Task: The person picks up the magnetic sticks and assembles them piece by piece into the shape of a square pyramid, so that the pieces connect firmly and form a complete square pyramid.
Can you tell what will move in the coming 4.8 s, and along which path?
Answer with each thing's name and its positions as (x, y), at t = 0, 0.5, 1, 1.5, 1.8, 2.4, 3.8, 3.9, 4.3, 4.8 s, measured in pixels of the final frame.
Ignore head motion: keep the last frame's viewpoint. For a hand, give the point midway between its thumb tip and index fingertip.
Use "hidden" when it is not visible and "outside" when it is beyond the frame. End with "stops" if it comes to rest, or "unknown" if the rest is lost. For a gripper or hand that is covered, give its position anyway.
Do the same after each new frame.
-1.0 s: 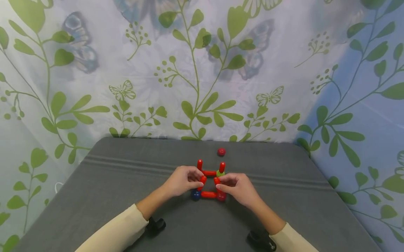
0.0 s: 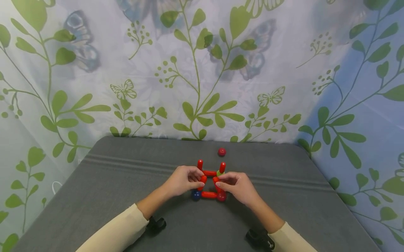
left hand: (206, 181) (204, 167) (208, 170) (209, 173) (208, 173) (199, 176) (201, 194) (201, 194) (199, 195) (198, 195)
right hand: (220, 182) (224, 170) (220, 172) (219, 174) (218, 174) (227, 168) (224, 151) (224, 151) (226, 153) (227, 159)

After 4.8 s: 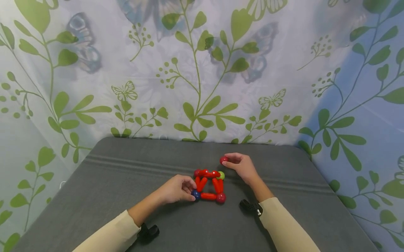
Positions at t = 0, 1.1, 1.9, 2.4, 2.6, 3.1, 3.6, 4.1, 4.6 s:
red magnetic ball: (223, 160) (214, 170) (212, 172) stops
left hand: (198, 196) (198, 196) (198, 196) (200, 193) (202, 189) (207, 186) (207, 182) (208, 174) (208, 177)
right hand: (227, 160) (214, 172) (216, 174) (217, 175) (218, 178) (215, 179) stops

